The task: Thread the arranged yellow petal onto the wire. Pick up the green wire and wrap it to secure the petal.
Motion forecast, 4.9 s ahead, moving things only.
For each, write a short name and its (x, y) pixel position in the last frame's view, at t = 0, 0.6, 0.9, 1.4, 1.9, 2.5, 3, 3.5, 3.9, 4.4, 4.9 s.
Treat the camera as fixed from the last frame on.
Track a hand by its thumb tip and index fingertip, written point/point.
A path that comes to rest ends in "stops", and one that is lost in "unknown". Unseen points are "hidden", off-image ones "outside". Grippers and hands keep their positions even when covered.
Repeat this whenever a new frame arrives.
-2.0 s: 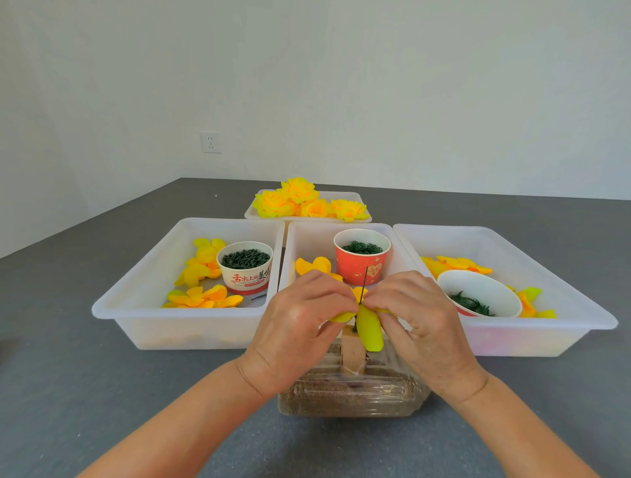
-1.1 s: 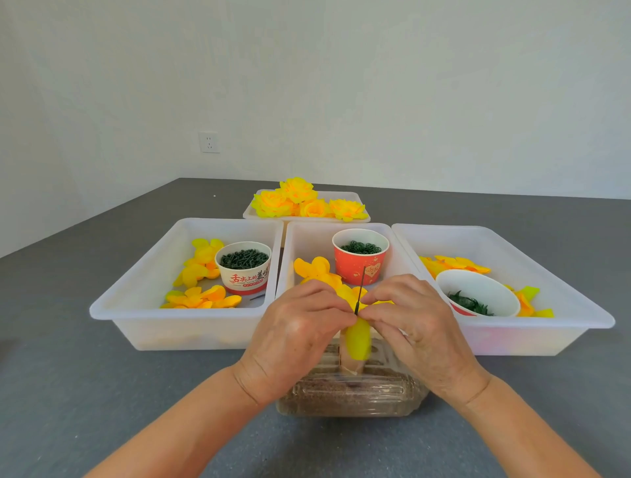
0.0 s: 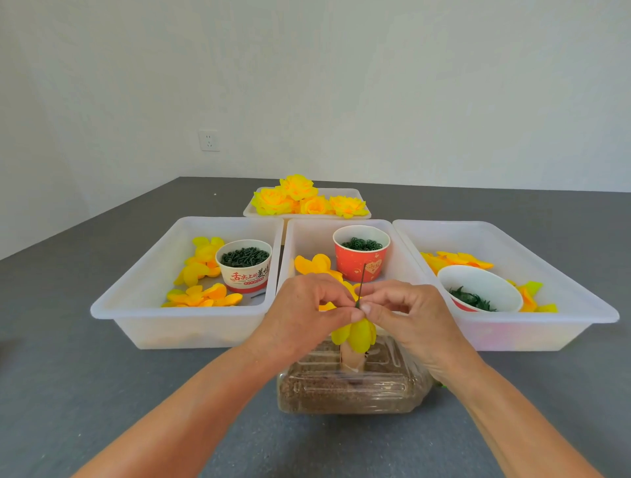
small green plastic ring: hidden hidden hidden hidden hidden hidden hidden (353, 219) (358, 220) (369, 225) (373, 253)
left hand: (363, 311)/(360, 313) (356, 272)/(358, 274) (332, 234)/(332, 242) (329, 242)/(329, 250) (329, 243)/(328, 250) (329, 241)/(328, 250) (328, 241)/(328, 249) (331, 233)/(335, 235) (353, 223)/(356, 229) (357, 229)/(362, 232) (369, 279)/(368, 274)
right hand: (356, 306)/(352, 307) (369, 261)/(366, 263) (372, 233)/(371, 236) (359, 245)/(357, 240) (359, 243)/(363, 241) (360, 241)/(362, 238) (352, 234)/(350, 226) (351, 226)/(351, 212) (352, 232)/(353, 212) (369, 234)/(368, 216) (374, 267)/(368, 248)

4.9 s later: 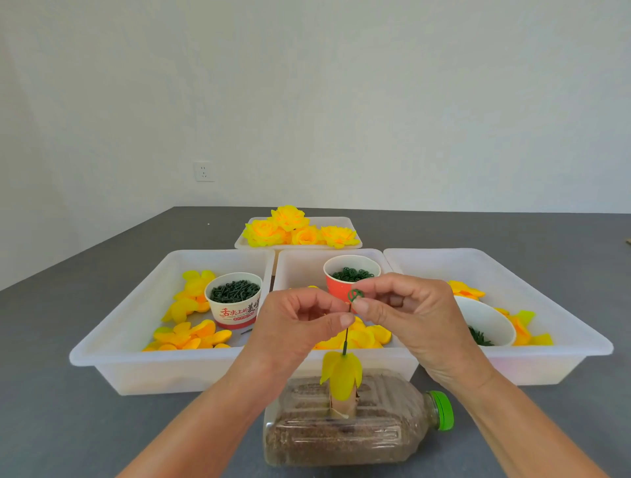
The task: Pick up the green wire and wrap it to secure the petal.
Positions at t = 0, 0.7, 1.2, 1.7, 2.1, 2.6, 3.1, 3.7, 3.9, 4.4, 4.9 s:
small green plastic ring: (356, 296) (349, 308) (348, 315) (345, 327) (345, 342) (346, 349) (344, 352) (343, 361) stops
left hand: (355, 321)/(353, 317) (355, 326)/(352, 326) (357, 329)/(352, 330) (342, 335)/(342, 329) (338, 339)/(343, 333) (345, 343)/(349, 335) (344, 346)/(348, 343) (334, 342)/(338, 341) (330, 336)/(335, 337) (331, 337)/(335, 340) (328, 336)/(331, 341)
right hand: (357, 311)/(351, 290) (347, 319)/(344, 300) (342, 324)/(343, 307) (339, 336)/(342, 322) (339, 354)/(340, 339) (343, 348)/(339, 343) (343, 350)/(341, 347) (345, 352)/(342, 352) (330, 358)/(336, 355) (331, 360)/(337, 362) (329, 346)/(341, 360)

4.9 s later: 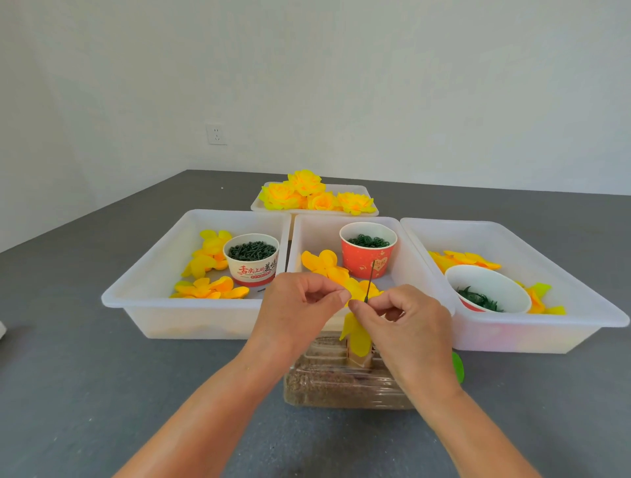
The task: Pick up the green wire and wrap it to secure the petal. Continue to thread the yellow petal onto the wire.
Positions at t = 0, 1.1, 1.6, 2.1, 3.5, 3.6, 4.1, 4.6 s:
large yellow-green petal layer: hidden hidden hidden (363, 263) (371, 245) (371, 246) (376, 256) (373, 261)
left hand: (350, 291)/(354, 294) (346, 287)/(350, 283) (345, 275)/(348, 275) (352, 255)/(342, 250) (361, 244)/(362, 234) (367, 257)/(368, 236) (360, 262)/(364, 239) (358, 266)/(364, 246)
right hand: (350, 300)/(362, 313) (365, 281)/(362, 278) (365, 289)/(368, 289) (359, 255)/(366, 241) (374, 245)/(374, 235) (372, 245)/(376, 238) (385, 262)/(383, 250) (372, 270)/(378, 255)

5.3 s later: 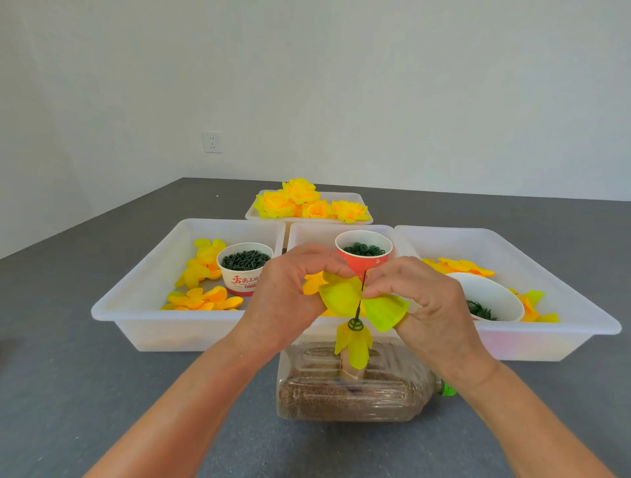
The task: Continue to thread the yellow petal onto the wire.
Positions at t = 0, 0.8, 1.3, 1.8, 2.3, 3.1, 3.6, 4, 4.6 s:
large yellow-green petal layer: (363, 300) (364, 316) (360, 327) (358, 338) (358, 340) (364, 341) stops
large yellow-green petal layer: hidden hidden hidden hidden hidden hidden hidden (354, 272) (375, 263)
left hand: (349, 293)/(356, 263) (338, 306)/(347, 288) (336, 317)/(344, 311) (333, 316)/(343, 324) (350, 311)/(356, 305) (367, 320)/(360, 322) stops
right hand: (366, 296)/(361, 293) (364, 310)/(363, 306) (364, 317)/(361, 313) (367, 322)/(361, 319) (372, 329)/(361, 320) (355, 303)/(358, 299) (358, 308)/(356, 304) (363, 292)/(375, 281) (393, 277)/(382, 265)

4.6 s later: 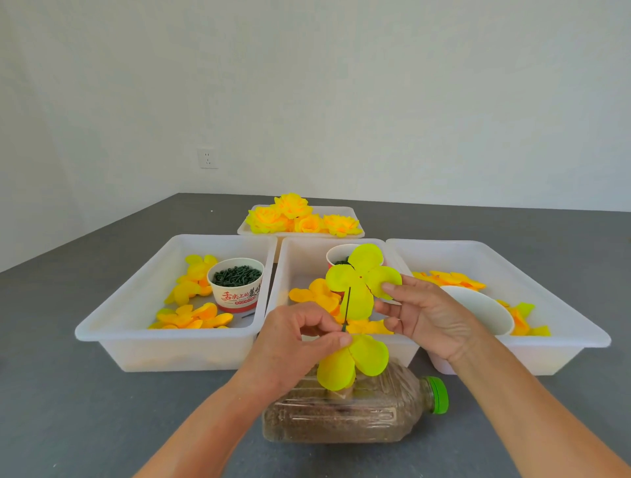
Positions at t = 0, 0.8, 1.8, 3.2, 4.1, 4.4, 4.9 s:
large yellow-green petal layer: (362, 278) (373, 280) (352, 277) (344, 301) (349, 290) (347, 290) (343, 300)
right hand: (379, 293)/(369, 281) (381, 295)/(379, 264) (357, 281)/(357, 266) (358, 294)/(346, 281) (355, 290)/(349, 275) (351, 284)/(349, 272) (357, 297)/(350, 282)

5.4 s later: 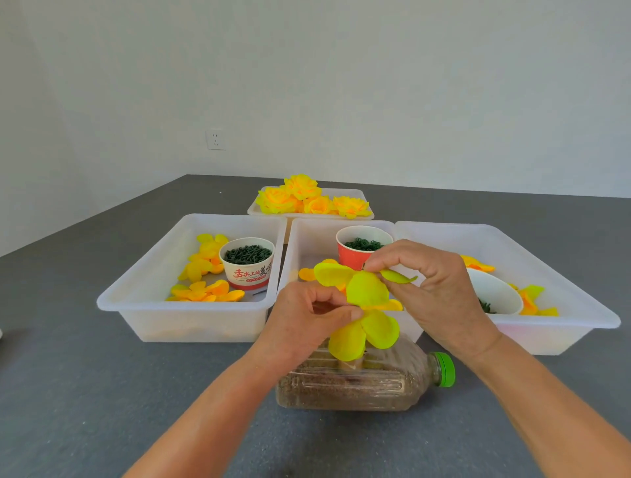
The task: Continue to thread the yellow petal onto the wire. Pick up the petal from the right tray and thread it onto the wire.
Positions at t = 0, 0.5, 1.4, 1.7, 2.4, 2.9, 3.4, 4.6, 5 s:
large yellow-green petal layer: (363, 282) (362, 299) (367, 319) (363, 328) (362, 331) (358, 336) (367, 330) stops
left hand: (361, 310)/(362, 303) (358, 306)/(334, 272) (328, 305)/(343, 304) (338, 301)/(347, 311) (361, 308)/(360, 305) (359, 317)/(353, 314) (362, 311)/(359, 313) stops
right hand: (371, 271)/(362, 263) (365, 287)/(359, 286) (365, 301)/(361, 300) (366, 307)/(360, 308) (345, 308)/(348, 305) (347, 313)/(349, 311) (402, 273)/(395, 263) (452, 264)/(453, 258) (456, 251)/(463, 245)

